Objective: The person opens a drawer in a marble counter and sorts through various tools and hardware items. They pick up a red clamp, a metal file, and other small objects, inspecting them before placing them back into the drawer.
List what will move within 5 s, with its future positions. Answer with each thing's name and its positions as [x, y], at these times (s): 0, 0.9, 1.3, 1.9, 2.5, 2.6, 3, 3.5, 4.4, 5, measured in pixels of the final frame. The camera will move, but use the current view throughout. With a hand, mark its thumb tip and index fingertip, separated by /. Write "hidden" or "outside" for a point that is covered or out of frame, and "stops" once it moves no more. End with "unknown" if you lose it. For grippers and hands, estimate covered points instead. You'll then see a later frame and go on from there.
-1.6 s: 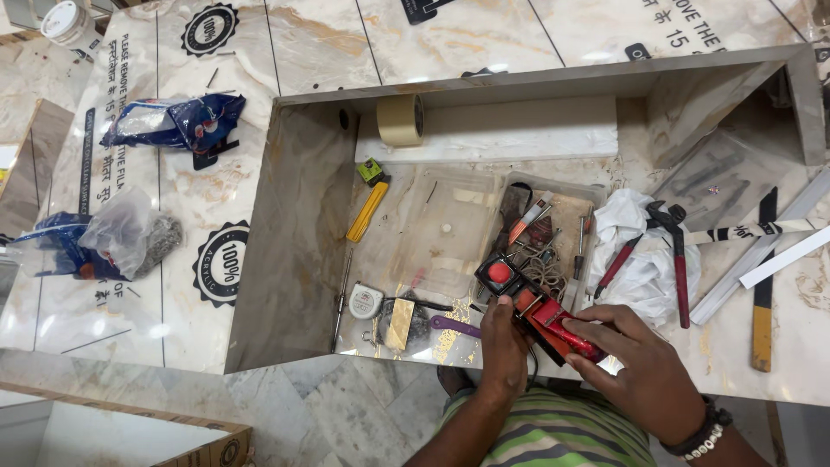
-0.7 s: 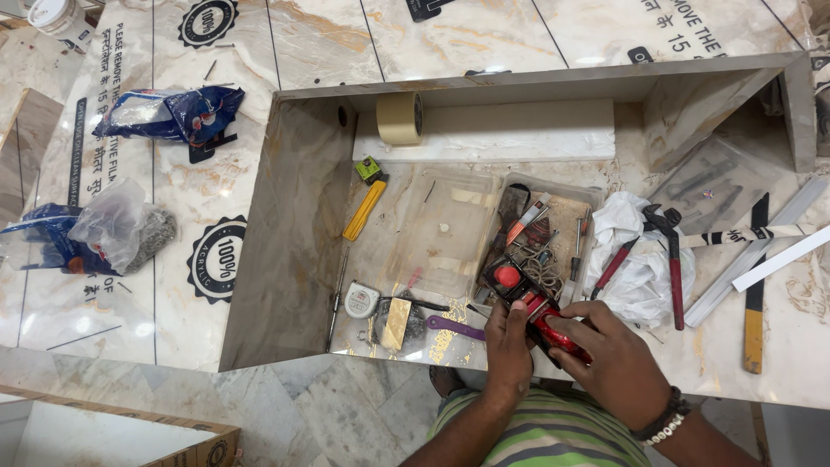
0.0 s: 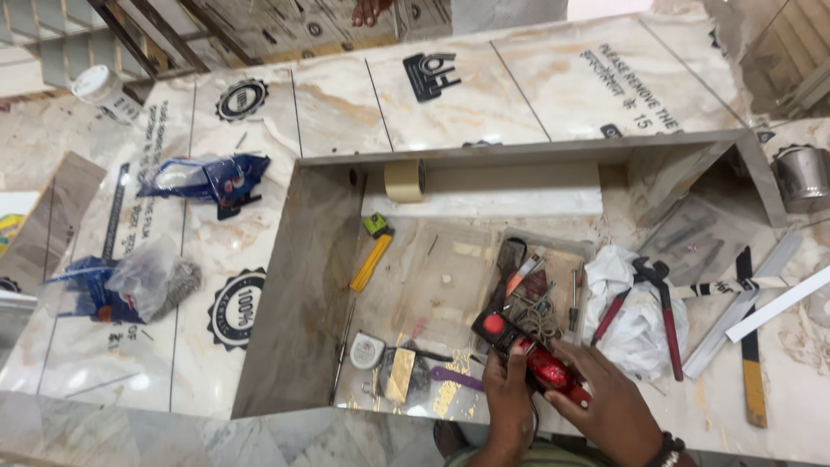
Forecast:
red and black hand plane: [529, 355] [549, 381] [548, 391] [539, 384] [530, 382] [529, 381] [529, 375] [529, 368] [526, 370] [523, 372]
left hand: [516, 348]/[522, 339] [536, 359]/[549, 360] [542, 369]/[549, 373] [527, 361]/[537, 362] [524, 364]/[532, 360] [521, 363]/[530, 359] [522, 359]/[527, 356] [523, 355]/[525, 347] [520, 351]/[523, 348] [516, 352]/[520, 352]
right hand: [550, 395]/[553, 342] [557, 464]/[566, 346] outside/[564, 363] [562, 451]/[559, 380] [546, 438]/[560, 396] [541, 433]/[557, 386] [535, 419]/[558, 358] [538, 411]/[562, 349] stops

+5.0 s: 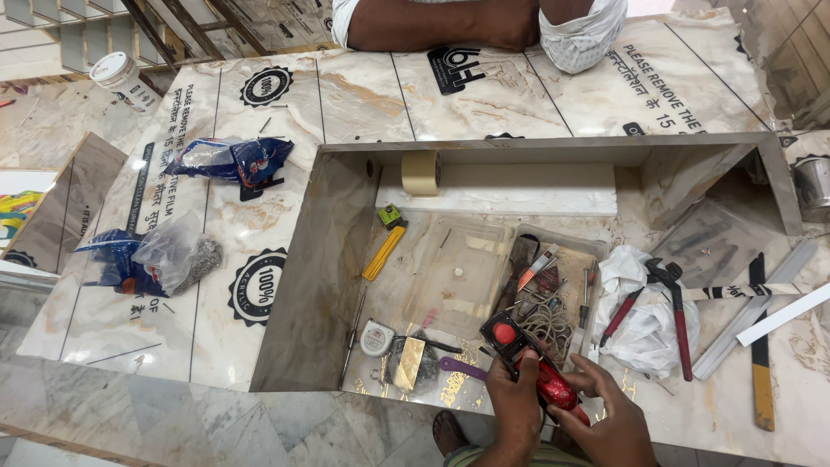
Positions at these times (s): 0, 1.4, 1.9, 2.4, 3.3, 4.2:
red and black hand plane: [537, 370] [537, 366] [529, 357] [531, 354] [524, 350] [531, 357]
left hand: [531, 350]/[535, 349] [531, 344]/[535, 341] [523, 337]/[525, 332] [531, 341]/[528, 332] [521, 338]/[522, 330] [561, 380]/[528, 335]
right hand: [552, 412]/[577, 355] [542, 400]/[564, 388] [543, 396]/[551, 364] [536, 386]/[559, 382] [531, 384]/[558, 376] [559, 402]/[570, 374]

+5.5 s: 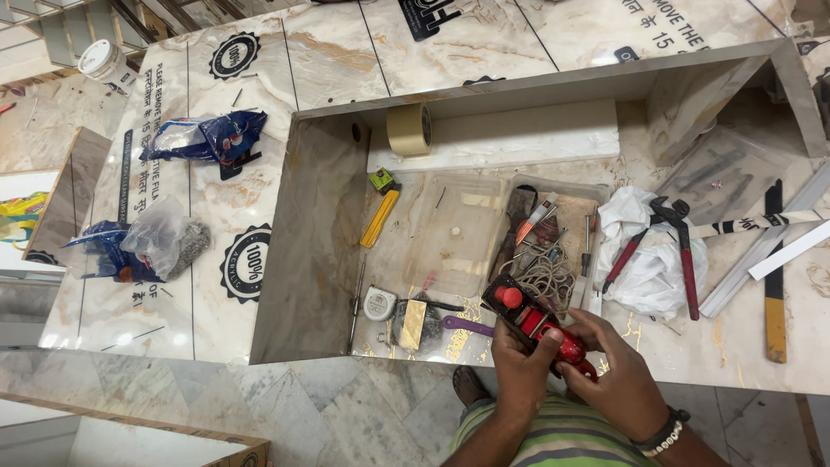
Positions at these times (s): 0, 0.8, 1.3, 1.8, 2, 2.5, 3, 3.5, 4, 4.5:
red and black hand plane: [538, 330] [539, 335] [538, 344] [529, 339] [531, 334] [535, 320] [533, 311] [557, 318] [555, 324] [549, 325]
left hand: [554, 330]/[535, 309] [536, 340]/[536, 306] [563, 353]/[522, 312] [543, 343]/[515, 310] [544, 335]/[526, 307] [545, 314]/[534, 294] [544, 296]/[531, 285] [564, 312]/[551, 287] [562, 315]/[548, 295] [555, 315]/[542, 294]
right hand: [562, 369]/[573, 307] [554, 372]/[564, 326] [549, 374]/[558, 321] [557, 376]/[555, 327] [562, 374]/[564, 335] [559, 343]/[555, 319] [547, 326]/[540, 306] [592, 330]/[559, 323] [591, 335]/[556, 323] [586, 335]/[553, 328]

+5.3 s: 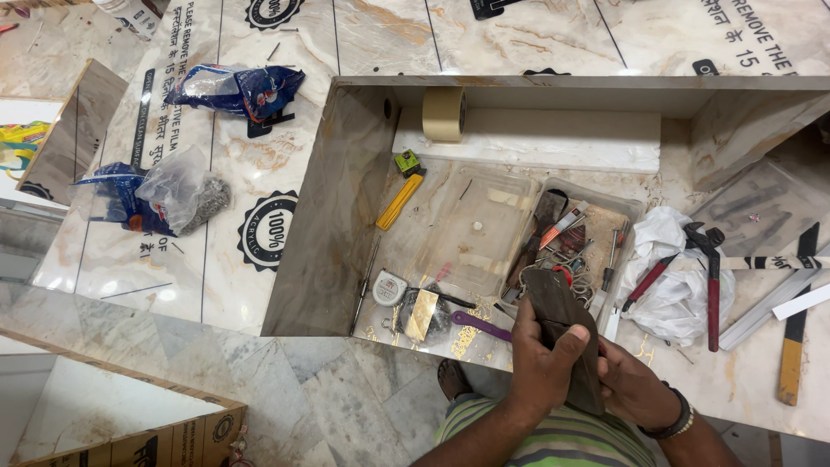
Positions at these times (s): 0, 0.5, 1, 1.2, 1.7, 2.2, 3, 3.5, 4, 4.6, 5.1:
red and black hand plane: [564, 337] [562, 336] [562, 335] [562, 337] [563, 338] [561, 338] [544, 333] [546, 332] [559, 328] [547, 331] [544, 324]
left hand: [581, 328]/[564, 304] [572, 324]/[557, 303] [571, 323]/[554, 298] [572, 325]/[555, 296] [575, 331]/[556, 295] [575, 330]/[554, 292] [557, 324]/[538, 285] [559, 327]/[540, 282] [532, 298]/[552, 280] [522, 299]/[541, 272] [525, 295]/[539, 273]
right hand: [600, 353]/[561, 332] [597, 351]/[564, 327] [599, 353]/[564, 330] [598, 353]/[563, 329] [599, 358]/[563, 329] [596, 356]/[566, 330] [588, 353]/[556, 329] [586, 355]/[560, 332] [595, 348]/[561, 329] [584, 354]/[557, 328] [580, 338]/[545, 345]

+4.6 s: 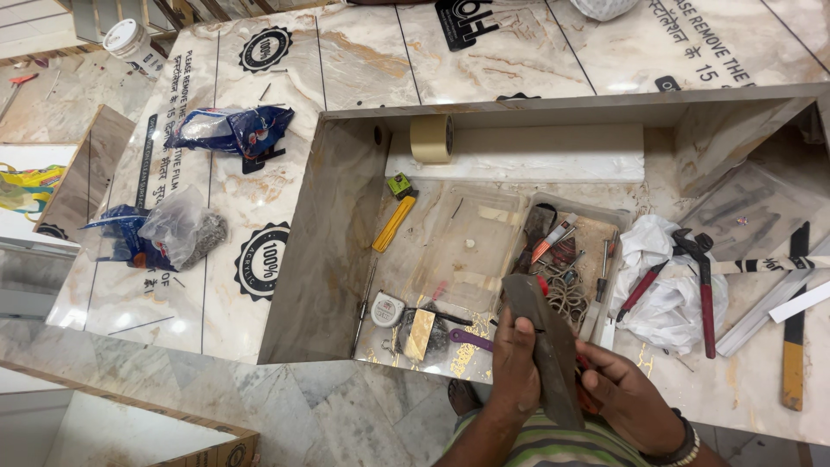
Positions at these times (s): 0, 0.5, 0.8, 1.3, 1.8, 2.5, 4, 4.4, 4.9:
red and black hand plane: [549, 350] [547, 343] [550, 339] stops
left hand: [519, 321]/[538, 292] [522, 317]/[536, 293] [520, 311]/[536, 289] [521, 311]/[536, 287] [524, 311]/[542, 285] [523, 313]/[550, 292] [511, 312]/[554, 298] stops
right hand: [589, 372]/[561, 346] [586, 355]/[552, 362] [591, 351]/[558, 349] [587, 344]/[544, 337] [592, 348]/[557, 328] [593, 354]/[555, 334] [596, 348]/[553, 343] [597, 353]/[553, 358] [591, 345]/[548, 351]

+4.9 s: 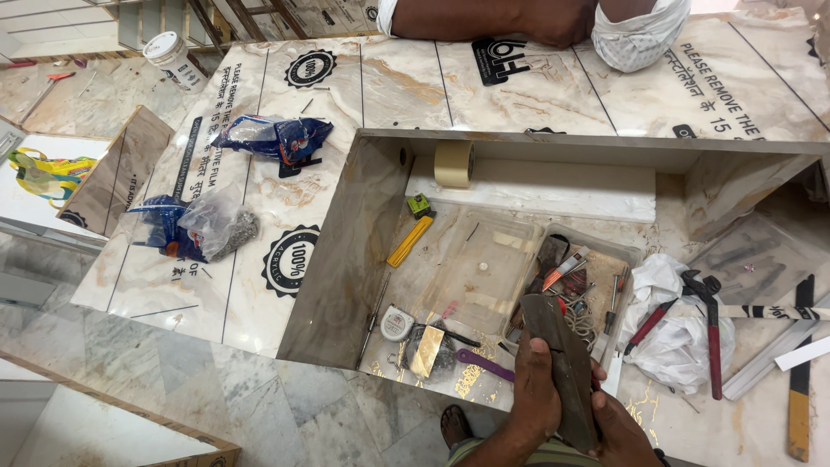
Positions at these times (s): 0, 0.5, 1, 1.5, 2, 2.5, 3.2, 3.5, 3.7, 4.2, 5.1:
right hand: [601, 383]/[555, 386] [595, 376]/[561, 376] [595, 383]/[565, 370] [592, 383]/[566, 367] [585, 383]/[584, 421] [592, 377]/[573, 387] [590, 381]/[562, 397] [581, 380]/[564, 403] [583, 375]/[563, 396] [579, 372]/[555, 390] [576, 372]/[554, 373]

